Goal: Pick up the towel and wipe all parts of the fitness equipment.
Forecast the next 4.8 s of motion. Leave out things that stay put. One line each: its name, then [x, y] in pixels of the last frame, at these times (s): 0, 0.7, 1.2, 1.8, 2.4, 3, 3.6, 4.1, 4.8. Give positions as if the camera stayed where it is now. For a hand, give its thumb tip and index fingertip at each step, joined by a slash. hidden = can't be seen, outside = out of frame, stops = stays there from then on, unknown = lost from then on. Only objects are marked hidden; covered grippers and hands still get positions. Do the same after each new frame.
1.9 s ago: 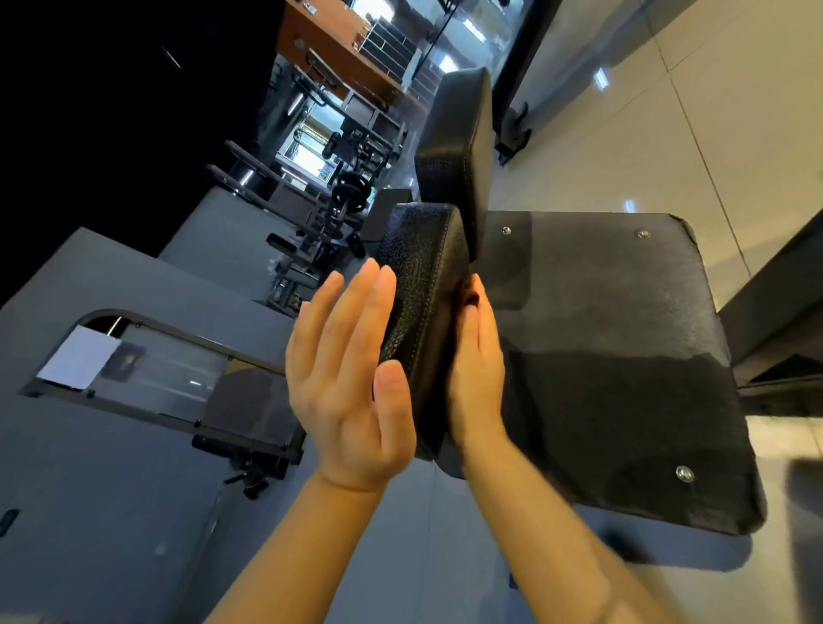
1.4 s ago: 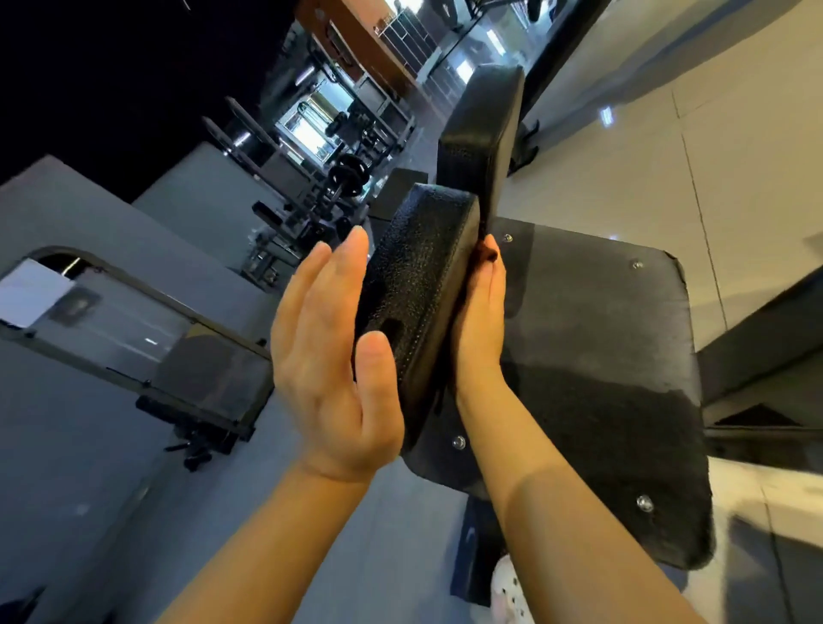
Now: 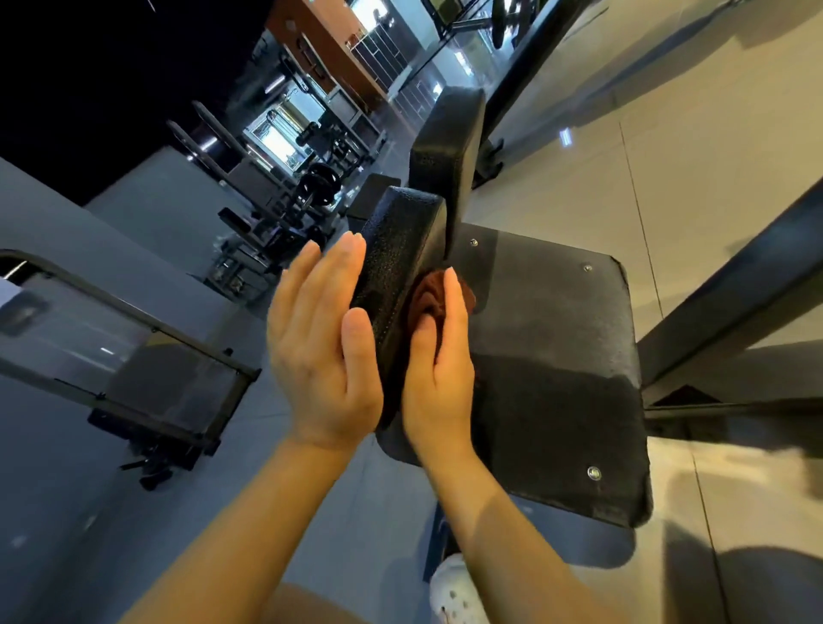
dark red towel: [435, 299] [460, 378] [523, 389] [589, 450] [549, 378] [542, 356] [610, 425] [601, 442] [580, 474]
left hand: [345, 292]/[346, 234] [430, 469]/[429, 426] [437, 448]/[432, 402] [436, 455]/[434, 407] [444, 451]/[442, 414] [448, 459]/[452, 424] [440, 492]/[451, 453] [421, 504]/[414, 446] [424, 511]/[408, 446]
right hand: [426, 314]/[452, 263] [414, 382]/[415, 353] [478, 379]/[490, 350] [541, 419]/[557, 395] [510, 362]/[518, 340] [500, 346]/[509, 323] [566, 401]/[583, 378] [565, 429]/[573, 401] [556, 457]/[558, 434]

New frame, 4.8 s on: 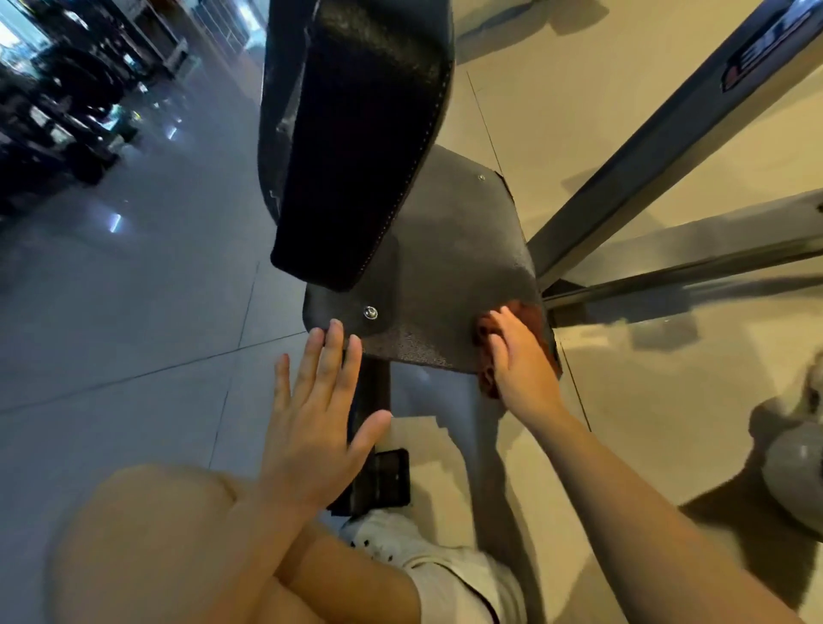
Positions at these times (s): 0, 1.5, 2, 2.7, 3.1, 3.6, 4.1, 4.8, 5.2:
dark red towel: [514, 345] [495, 392] [278, 445] [127, 348] [28, 370] outside [134, 204] [106, 259] [145, 269]
left hand: [383, 401]/[352, 332] [392, 417]/[347, 327] [268, 431]/[254, 400] [61, 262]/[80, 254] outside/[6, 262] [34, 261]/outside [137, 171]/[122, 161] [140, 178]/[138, 197] [173, 205]/[158, 187]
right hand: [494, 332]/[488, 315] [493, 344]/[478, 344] [278, 403]/[274, 390] [161, 357]/[139, 319] outside outside [146, 212]/[118, 170] [38, 274]/[22, 264] [86, 284]/[98, 303]

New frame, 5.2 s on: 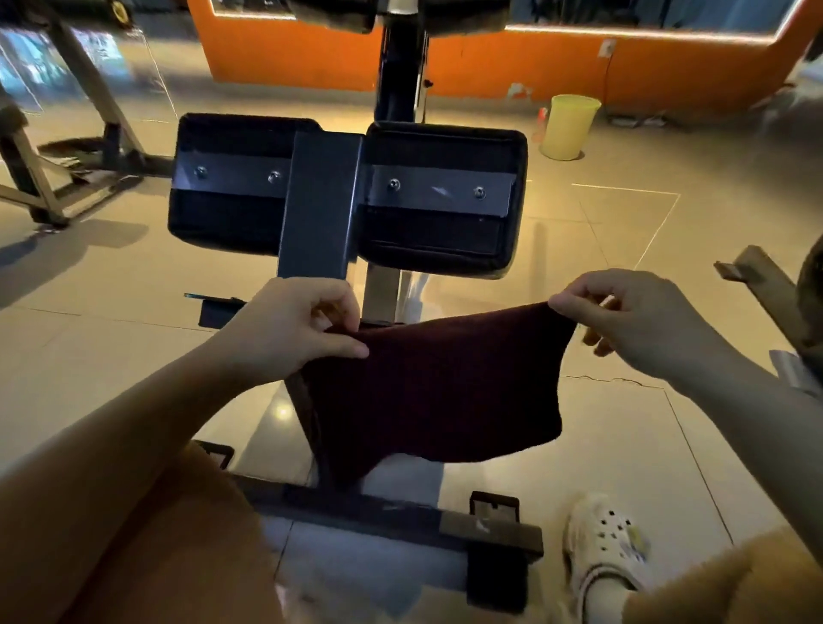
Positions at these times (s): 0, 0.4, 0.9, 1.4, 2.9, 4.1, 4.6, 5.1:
dark red towel: [435, 390] [390, 333] [387, 340] [435, 354] [467, 217] [446, 188] [398, 174] [354, 263]
left hand: [366, 342]/[358, 329] [328, 291]/[320, 288] [309, 294]/[312, 303] [381, 286]/[397, 304] [351, 230]/[338, 181] [351, 227]/[338, 178] [321, 215]/[309, 169] [313, 212]/[327, 178]
right hand: [548, 292]/[549, 311] [502, 269]/[498, 274] [491, 283]/[482, 286] [483, 256]/[474, 270] [444, 237]/[467, 191] [393, 212]/[408, 152] [402, 136]/[387, 142] [324, 276]/[367, 231]

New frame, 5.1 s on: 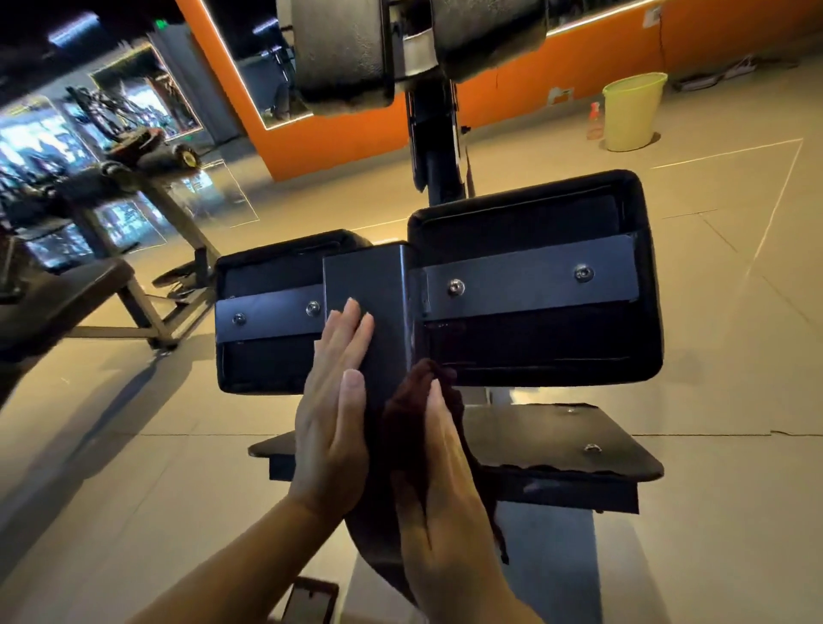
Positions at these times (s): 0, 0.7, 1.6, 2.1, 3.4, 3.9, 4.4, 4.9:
dark red towel: [424, 431] [397, 363] [417, 473] [426, 534] [428, 512] [450, 556] [482, 567] [559, 514]
left hand: [356, 368]/[366, 312] [350, 359]/[378, 307] [356, 433]/[369, 379] [387, 503]/[374, 426] [379, 500]/[365, 422] [395, 508]/[369, 426] [402, 497]/[368, 423] [406, 499]/[360, 416]
right hand: [386, 462]/[433, 376] [395, 392]/[404, 317] [390, 505]/[428, 429] [397, 564]/[443, 505] [394, 524]/[431, 468] [431, 574]/[456, 513] [483, 575]/[474, 536] [532, 513]/[524, 480]

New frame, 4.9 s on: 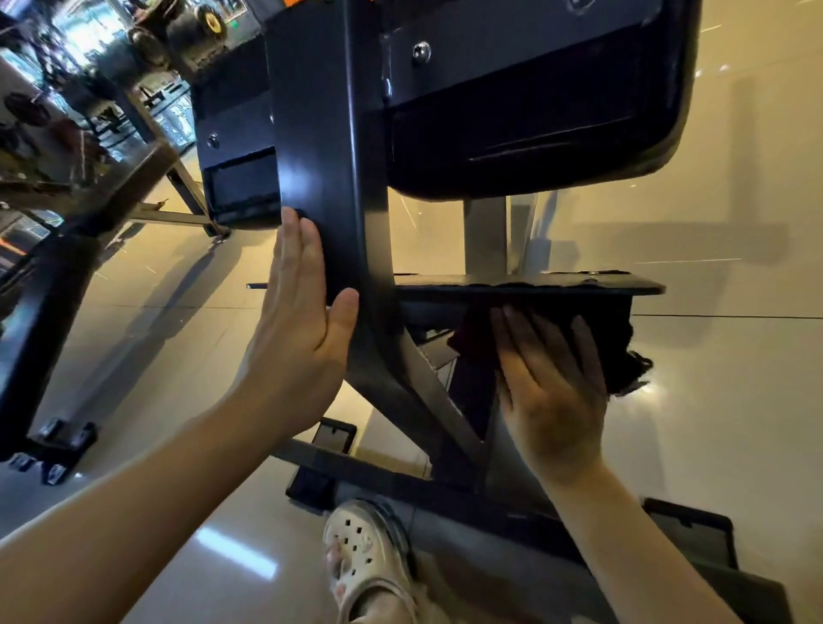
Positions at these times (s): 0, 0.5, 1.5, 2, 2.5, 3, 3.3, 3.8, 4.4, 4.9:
dark red towel: [540, 347] [604, 347] [519, 346] [584, 381] [457, 444] [437, 420] [455, 454] [458, 443] [520, 529] [721, 592]
left hand: [350, 292]/[304, 207] [345, 284]/[303, 207] [362, 309]/[314, 224] [356, 327]/[313, 247] [391, 414]/[346, 373] [383, 425]/[356, 380] [407, 457]/[393, 412] [410, 509]/[398, 458] [421, 544]/[417, 492] [431, 551]/[416, 496]
right hand: [513, 347]/[505, 311] [587, 343]/[577, 305] [492, 346]/[450, 304] [557, 385]/[586, 340] [459, 434]/[469, 406] [428, 423]/[450, 383] [456, 444]/[462, 417] [438, 447]/[458, 408] [463, 578]/[480, 502] [661, 598]/[657, 542]

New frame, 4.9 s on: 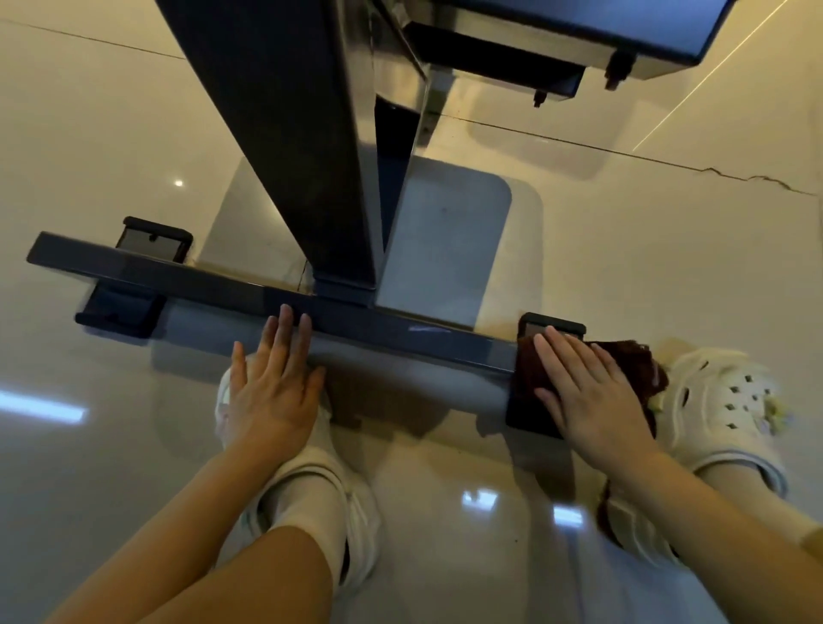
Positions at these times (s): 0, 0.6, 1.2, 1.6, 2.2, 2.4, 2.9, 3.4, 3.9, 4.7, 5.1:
dark red towel: [585, 376] [471, 346] [412, 333] [570, 366] [483, 347] [577, 372] [472, 345] [540, 362] [494, 351] [473, 345] [566, 371]
left hand: [318, 368]/[297, 310] [329, 367]/[305, 309] [323, 365]/[312, 315] [326, 367]/[311, 310] [323, 365]/[312, 312] [320, 364]/[309, 310] [337, 362]/[313, 311] [346, 360]/[324, 306] [338, 346]/[324, 308] [357, 347]/[325, 299] [389, 351]/[357, 304]
right hand: [538, 385]/[539, 344] [430, 366]/[424, 314] [365, 350]/[359, 289] [523, 389]/[518, 339] [439, 373]/[432, 325] [535, 392]/[528, 349] [451, 381]/[423, 323] [494, 392]/[481, 326] [474, 397]/[445, 329] [435, 390]/[420, 324] [513, 391]/[511, 341]

